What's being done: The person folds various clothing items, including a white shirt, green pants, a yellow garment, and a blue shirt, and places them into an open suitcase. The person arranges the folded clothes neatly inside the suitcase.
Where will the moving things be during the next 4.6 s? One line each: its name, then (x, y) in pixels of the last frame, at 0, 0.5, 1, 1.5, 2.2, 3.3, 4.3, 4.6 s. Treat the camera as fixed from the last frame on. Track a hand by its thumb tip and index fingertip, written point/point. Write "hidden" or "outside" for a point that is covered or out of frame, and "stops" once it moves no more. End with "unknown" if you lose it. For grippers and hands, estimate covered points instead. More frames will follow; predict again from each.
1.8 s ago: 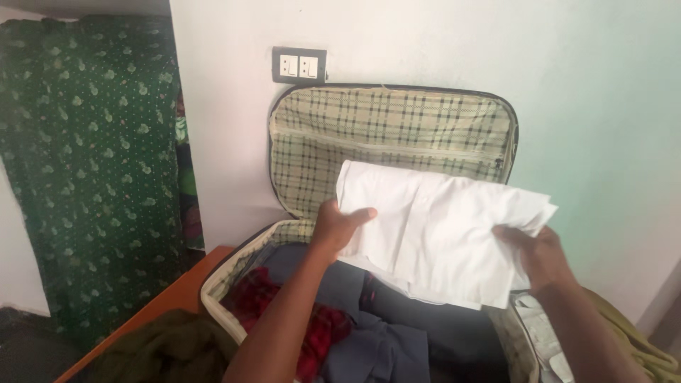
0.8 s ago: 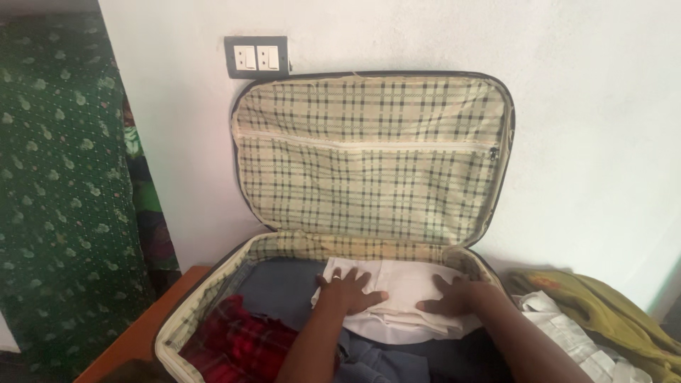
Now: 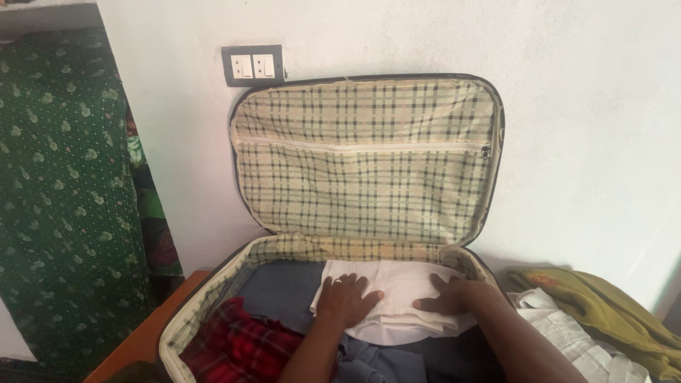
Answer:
folded white garment: (398, 298) (398, 299) (399, 296) (398, 296) (407, 298) (408, 297) (413, 336) (413, 336)
left hand: (380, 293)/(362, 284) (381, 293)/(362, 280) (382, 291)/(362, 280) (382, 291)/(362, 282) (407, 301)/(385, 279) (400, 310)/(384, 284) (233, 336)/(226, 311) (242, 364)/(236, 333)
right hand: (416, 305)/(435, 276) (418, 299)/(435, 277) (429, 287)/(450, 263) (429, 293)/(446, 262) (454, 280)/(447, 272) (420, 306)/(445, 278) (312, 344)/(308, 291) outside/(272, 332)

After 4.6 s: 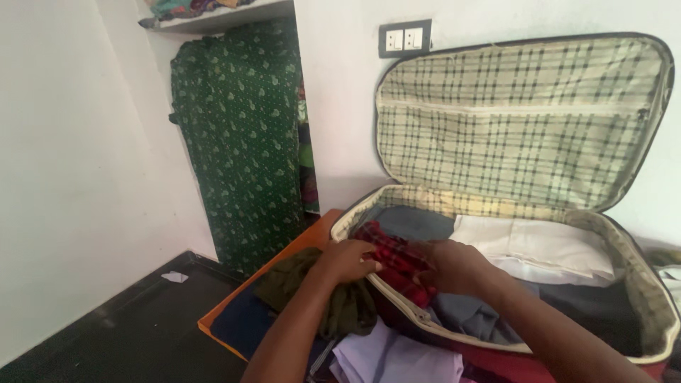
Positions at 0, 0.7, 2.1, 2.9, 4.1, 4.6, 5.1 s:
olive green pants: (325, 298) (330, 304) (512, 224) (513, 226) (514, 268) (493, 267) (469, 274)
left hand: (379, 268)/(372, 249) (332, 288)/(337, 252) (481, 191)/(464, 189) (426, 213)/(423, 207) (430, 235)/(410, 217) (409, 225)/(387, 221) (415, 279)/(398, 219)
right hand: (421, 280)/(408, 244) (430, 322)/(414, 281) (511, 237)/(499, 233) (579, 211)/(565, 214) (555, 261)/(555, 256) (557, 205)/(545, 208) (465, 226)/(461, 231)

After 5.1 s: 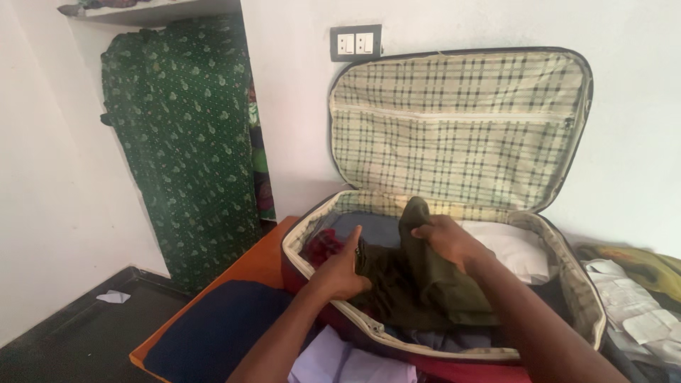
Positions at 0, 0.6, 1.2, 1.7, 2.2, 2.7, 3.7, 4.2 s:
olive green pants: (420, 282) (418, 291) (421, 278) (465, 233) (443, 208) (429, 220) (396, 263) (383, 264)
left hand: (370, 286)/(353, 226) (386, 250)/(364, 223) (367, 251)/(357, 221) (474, 142)/(468, 131) (438, 147)/(438, 124) (440, 182)/(431, 129) (264, 222)/(251, 199) (259, 224)/(247, 199)
right hand: (417, 231)/(413, 235) (390, 240)/(392, 233) (464, 235)/(456, 228) (477, 173)/(465, 171) (476, 155)/(452, 156) (441, 186)/(436, 160) (532, 249)/(522, 224) (458, 237)/(451, 225)

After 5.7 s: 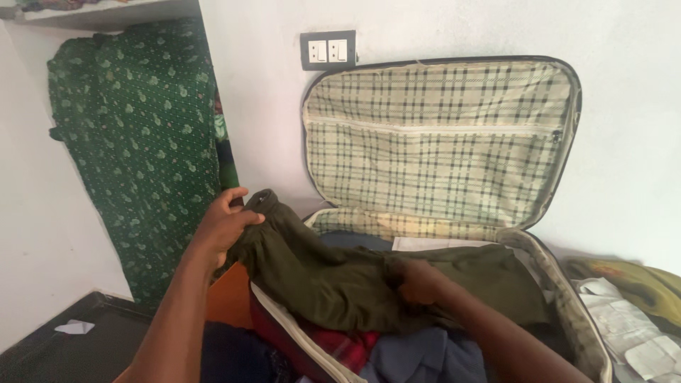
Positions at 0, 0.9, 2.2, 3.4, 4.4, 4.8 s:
olive green pants: (378, 287) (390, 282) (465, 197) (398, 212) (377, 297) (389, 299)
left hand: (259, 218)/(245, 192) (320, 216)/(317, 183) (466, 83)/(419, 39) (295, 182)/(272, 161) (266, 287)/(261, 256) (277, 268)/(275, 239)
right hand: (399, 289)/(392, 275) (442, 231)/(434, 229) (456, 265)/(475, 203) (534, 230)/(520, 211) (368, 280)/(364, 259) (355, 268)/(353, 249)

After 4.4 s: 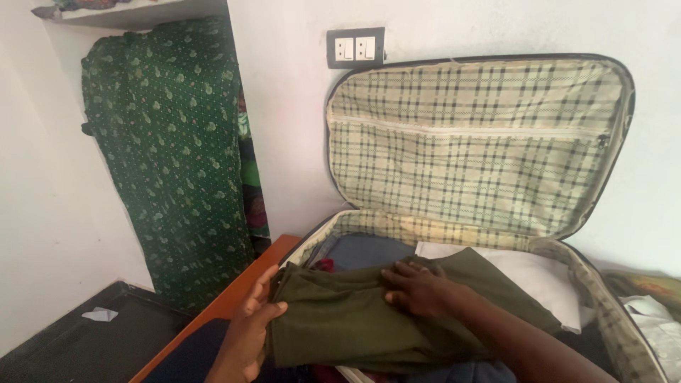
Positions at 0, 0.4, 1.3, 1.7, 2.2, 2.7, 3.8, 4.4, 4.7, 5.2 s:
olive green pants: (399, 317) (413, 320) (473, 307) (472, 325) (468, 321) (468, 318) (484, 319) (485, 327) (480, 323) (477, 315)
left hand: (283, 303)/(278, 267) (295, 284)/(293, 251) (476, 234)/(457, 208) (459, 332)/(450, 299) (484, 382)/(461, 306) (474, 343)/(448, 288) (495, 305)/(482, 272) (504, 321)/(486, 285) (522, 361)/(498, 286) (469, 330)/(456, 285)
right hand: (389, 297)/(385, 272) (376, 284)/(374, 262) (490, 229)/(451, 252) (494, 289)/(493, 279) (488, 298)/(505, 290) (493, 291)/(486, 279) (508, 289)/(510, 288) (511, 293)/(516, 290) (512, 294)/(515, 290) (510, 286)/(510, 284)

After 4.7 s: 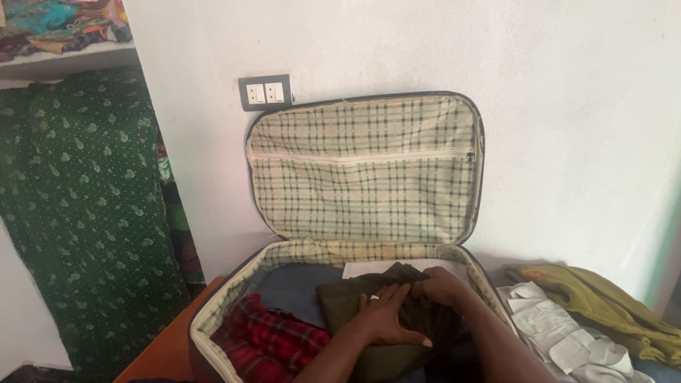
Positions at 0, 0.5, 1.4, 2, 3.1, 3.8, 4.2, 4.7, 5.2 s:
olive green pants: (394, 321) (392, 316) (379, 317) (351, 321) (355, 327) (344, 319) (346, 319) (344, 323) (407, 333)
left hand: (425, 346)/(405, 286) (382, 329)/(374, 292) (351, 264)/(353, 275) (359, 275)/(347, 257) (334, 319)/(335, 294) (327, 314)/(310, 278) (331, 290)/(299, 272) (327, 301)/(313, 303) (370, 317)/(354, 291)
right hand: (417, 291)/(422, 287) (416, 284)/(418, 283) (383, 290)/(385, 256) (352, 318)/(342, 273) (386, 380)/(372, 365) (330, 381)/(328, 311) (340, 374)/(329, 312) outside/(329, 317) (468, 366)/(410, 320)

